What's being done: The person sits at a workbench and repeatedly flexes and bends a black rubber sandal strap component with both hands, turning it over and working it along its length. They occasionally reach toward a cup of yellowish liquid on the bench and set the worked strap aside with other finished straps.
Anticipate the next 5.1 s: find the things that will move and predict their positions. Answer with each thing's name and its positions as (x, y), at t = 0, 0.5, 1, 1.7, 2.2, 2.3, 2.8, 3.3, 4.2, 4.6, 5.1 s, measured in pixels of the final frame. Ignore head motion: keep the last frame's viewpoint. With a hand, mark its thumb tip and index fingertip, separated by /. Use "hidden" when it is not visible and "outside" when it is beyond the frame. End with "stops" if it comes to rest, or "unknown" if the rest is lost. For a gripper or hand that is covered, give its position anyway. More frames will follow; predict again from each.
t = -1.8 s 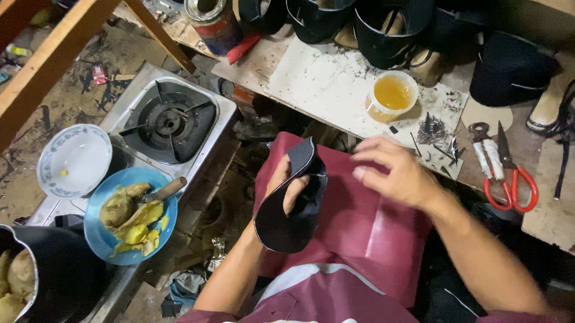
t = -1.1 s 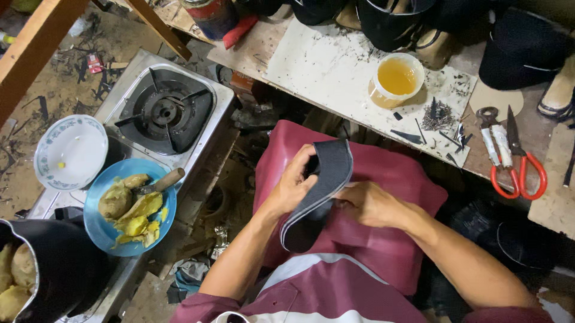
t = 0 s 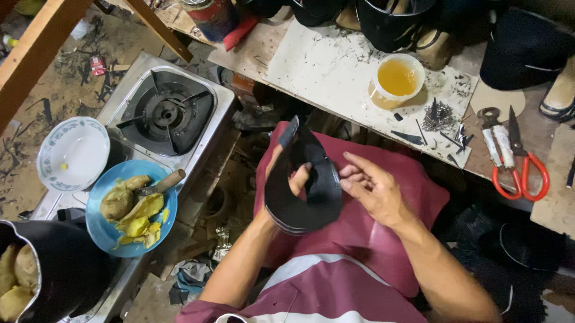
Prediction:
black rubber sandal strap: (304, 184) (334, 212) (329, 189) (288, 198) (321, 182) (321, 187) (333, 188) (326, 202) (310, 190) (314, 201) (323, 208)
left hand: (309, 167)/(298, 142) (327, 187)/(314, 165) (313, 180)/(314, 172) (315, 173)/(320, 173) (327, 182)/(336, 171) (328, 180)/(335, 172) (328, 175)/(334, 172) (320, 169)/(329, 163) (284, 155)/(291, 149) (306, 162)/(312, 157) (317, 163)/(322, 157)
right hand: (344, 185)/(345, 156) (333, 184)/(340, 151) (363, 143)/(373, 120) (367, 164)/(362, 152) (361, 181)/(341, 162) (360, 183)/(342, 169) (359, 188)/(346, 181) (362, 188)/(344, 178) (379, 102)/(395, 75) (356, 171)/(349, 155) (357, 188)/(340, 177)

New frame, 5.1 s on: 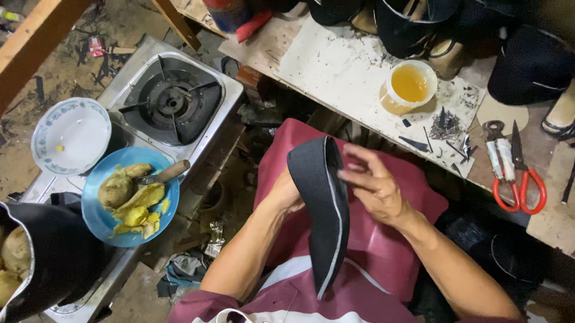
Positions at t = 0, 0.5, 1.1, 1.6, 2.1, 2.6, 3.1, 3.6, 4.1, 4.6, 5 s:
black rubber sandal strap: (323, 208) (318, 187) (296, 190) (310, 199) (305, 195) (303, 191) (293, 182) (301, 180) (296, 171) (294, 179) (303, 184)
left hand: (321, 163)/(326, 158) (323, 166)/(325, 175) (312, 167)/(315, 165) (327, 174)/(334, 180) (320, 171)/(332, 177) (325, 181)/(334, 185) (315, 178)/(325, 183) (324, 176)/(336, 175) (320, 162)/(336, 171) (314, 153)/(332, 173) (311, 157)/(321, 163)
right hand: (359, 191)/(344, 179) (347, 164)/(350, 139) (394, 111)/(406, 105) (361, 180)/(346, 162) (366, 190)/(348, 181) (365, 167)/(366, 144) (396, 109)/(408, 99) (365, 198)/(348, 188) (365, 189)/(350, 181) (362, 193)/(352, 178) (386, 155)/(382, 142)

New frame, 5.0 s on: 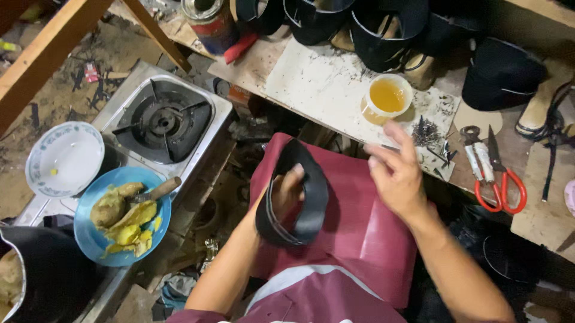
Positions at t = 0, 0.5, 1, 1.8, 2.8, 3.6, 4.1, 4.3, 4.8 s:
black rubber sandal strap: (294, 196) (295, 201) (308, 207) (305, 191) (309, 182) (278, 173) (283, 54) outside outside
left hand: (300, 169)/(311, 174) (305, 187)/(309, 189) (322, 191)/(330, 194) (323, 186)/(330, 191) (328, 184)/(337, 181) (295, 163)/(299, 156) (311, 191)/(313, 184) stops
right hand: (372, 163)/(367, 151) (382, 119)/(391, 117) (351, 185)/(340, 169) (350, 196)/(339, 181) (357, 203)/(343, 197) (311, 210)/(340, 161) (321, 68)/(357, 27) outside outside

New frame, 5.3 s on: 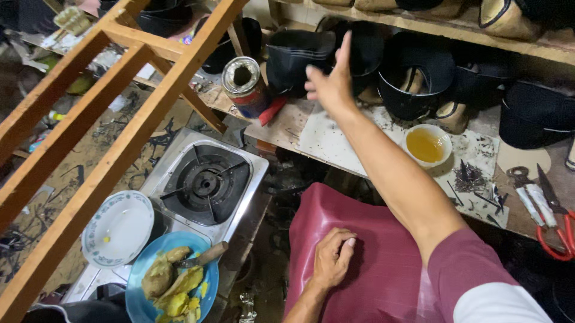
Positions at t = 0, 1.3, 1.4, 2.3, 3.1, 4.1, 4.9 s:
clear plastic cup of yellow glue: (426, 147) (426, 147) (426, 147) (426, 147) (426, 147) (412, 155) (376, 266)
pink round lid: hidden outside outside outside (540, 213) (418, 143) (384, 259)
left hand: (352, 241)/(353, 237) (334, 260)/(336, 255) (333, 261)/(335, 256) (341, 261)/(342, 256) (352, 262)/(351, 257) (359, 261)/(357, 258) (354, 226)/(385, 225)
right hand: (307, 65)/(354, 23) (528, 229)/(572, 213) outside outside (511, 229)/(549, 187) (408, 164)/(411, 121) (387, 291)/(362, 247)

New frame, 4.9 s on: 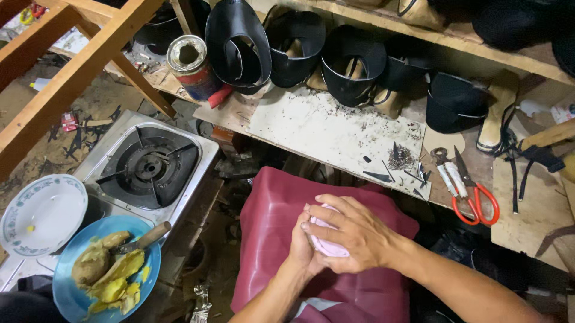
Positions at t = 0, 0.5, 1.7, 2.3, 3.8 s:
clear plastic cup of yellow glue: (321, 240) (319, 238) (553, 204) (561, 209) (561, 209)
pink round lid: (328, 233) (327, 230) (571, 195) outside outside
left hand: (304, 206)/(332, 205) (304, 211)/(332, 204) (282, 220)/(273, 198) (282, 218)/(275, 196) (215, 199)/(245, 158)
right hand: (330, 262)/(307, 222) (309, 244)/(323, 199) (535, 181)/outside (436, 275)/(443, 262) (345, 244)/(300, 243)

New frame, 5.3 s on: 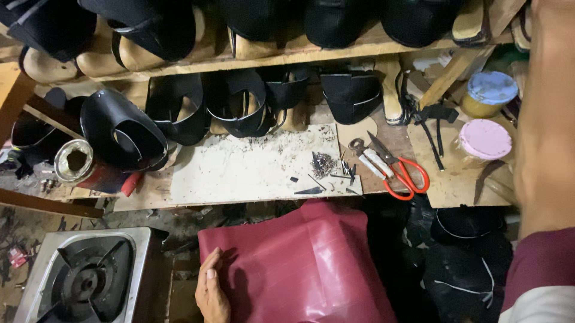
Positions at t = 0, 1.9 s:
left hand: (209, 266)/(218, 249) (177, 270)/(201, 234)
right hand: outside (471, 109)/(456, 33)

